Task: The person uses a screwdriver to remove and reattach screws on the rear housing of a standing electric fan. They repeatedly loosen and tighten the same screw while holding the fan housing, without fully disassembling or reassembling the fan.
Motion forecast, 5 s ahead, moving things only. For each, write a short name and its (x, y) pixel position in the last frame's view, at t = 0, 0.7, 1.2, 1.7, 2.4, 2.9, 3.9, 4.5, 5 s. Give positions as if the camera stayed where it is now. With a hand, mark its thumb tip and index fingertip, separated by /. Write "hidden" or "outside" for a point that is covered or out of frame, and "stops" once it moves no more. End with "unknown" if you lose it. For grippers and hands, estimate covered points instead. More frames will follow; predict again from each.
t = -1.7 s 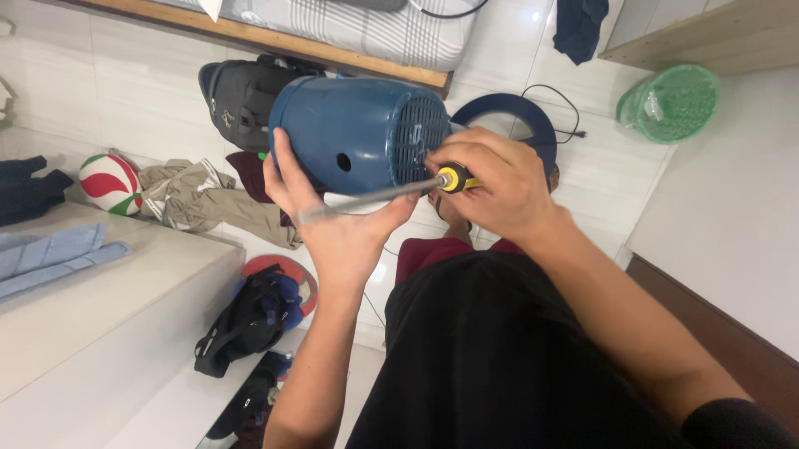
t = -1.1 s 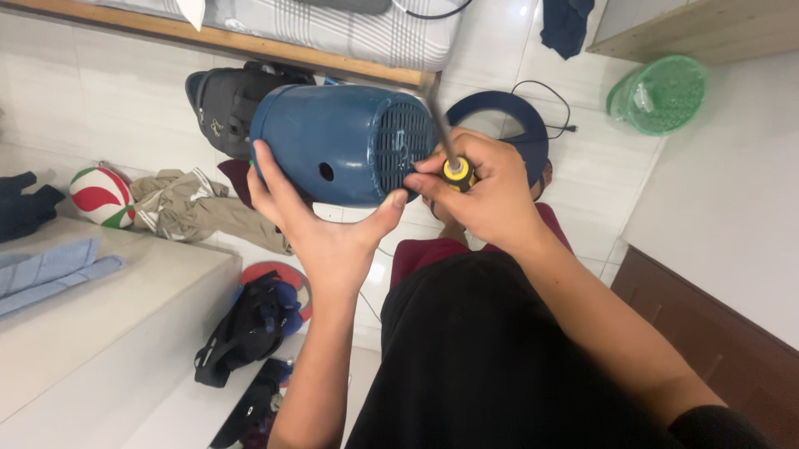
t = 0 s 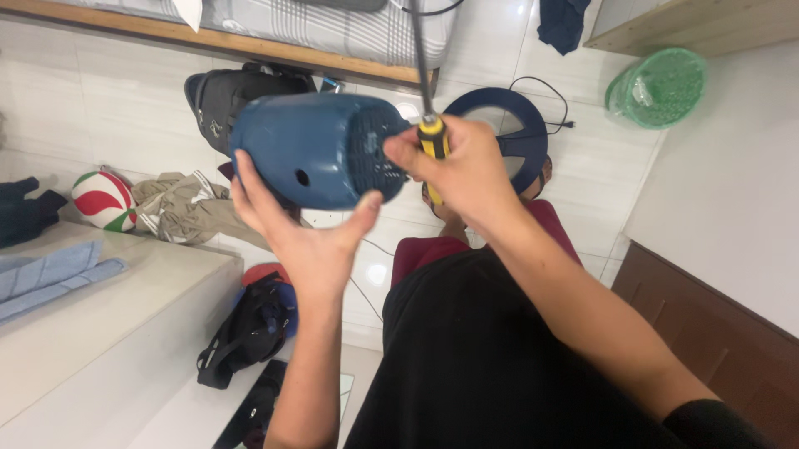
blue standing fan: (325, 150) (322, 147) (323, 149) (315, 149) (328, 152) (323, 151) (325, 160) (328, 169) (336, 149)
yellow and black screwdriver: (428, 112) (419, 127) (428, 119) (440, 182) (401, 226) (406, 149) (404, 137) (419, 153) (417, 185)
right hand: (389, 156)/(401, 154) (378, 173)/(393, 170) (391, 178)/(400, 162) (429, 190)/(424, 173) (432, 186)/(424, 183) (392, 190)/(403, 178) (402, 189)/(419, 170) (404, 199)/(413, 175) (442, 182)/(440, 162)

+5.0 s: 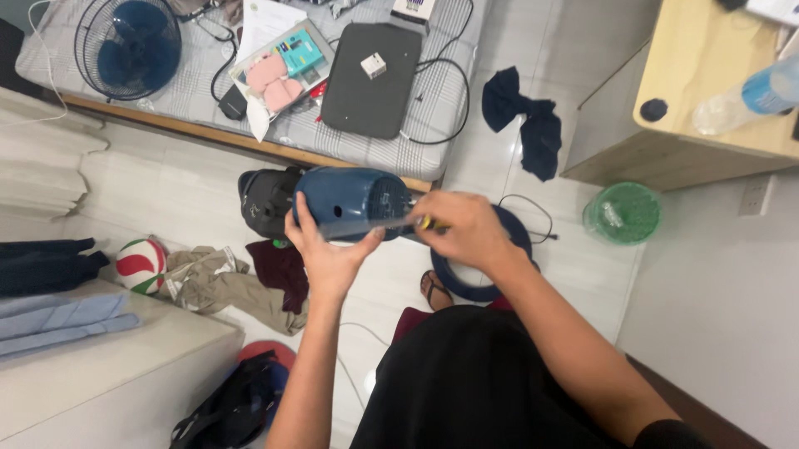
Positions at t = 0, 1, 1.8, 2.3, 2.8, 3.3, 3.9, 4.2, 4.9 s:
blue standing fan: (356, 202) (353, 210) (365, 190) (361, 202) (394, 221) (418, 234) (421, 232) stops
yellow and black screwdriver: (402, 223) (443, 188) (450, 188) (457, 187) (446, 188) (464, 194) (498, 227) (498, 242) (497, 244)
small metal screw: hidden (420, 206) (427, 199) (421, 202) (411, 210) (421, 209) (436, 208) stops
left hand: (379, 237)/(294, 196) (368, 226)/(286, 203) (388, 203)/(314, 182) (376, 241)/(312, 190) (416, 250)/(377, 190) (435, 222)/(430, 193) (425, 214)/(426, 209) stops
right hand: (417, 222)/(417, 210) (427, 211)/(423, 211) (435, 208)/(426, 207) (435, 213)/(429, 210) (425, 216)/(421, 212) (445, 219)/(437, 218) (506, 240)/(486, 224) (517, 251)/(498, 241) (521, 254)/(498, 241)

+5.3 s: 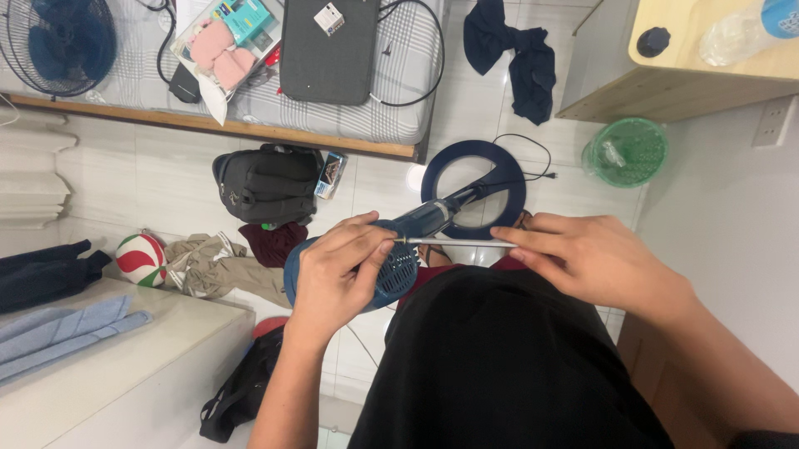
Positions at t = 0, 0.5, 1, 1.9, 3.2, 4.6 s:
blue standing fan: (393, 267) (395, 263) (398, 261) (400, 261) (400, 267) (425, 271)
yellow and black screwdriver: (489, 243) (490, 235) (493, 235) (499, 250) (507, 248) (539, 257)
small metal screw: (401, 241) (400, 236) (401, 233) (404, 239) (408, 241) (445, 268)
left hand: (390, 240)/(391, 234) (388, 236)/(391, 230) (389, 235)/(392, 228) (393, 237)/(395, 231) (396, 240)/(399, 234) (407, 256)/(407, 227)
right hand: (525, 256)/(494, 231) (527, 252)/(498, 220) (526, 251)/(498, 219) (527, 266)/(503, 246) (534, 275)/(522, 242) (579, 272)/(557, 250)

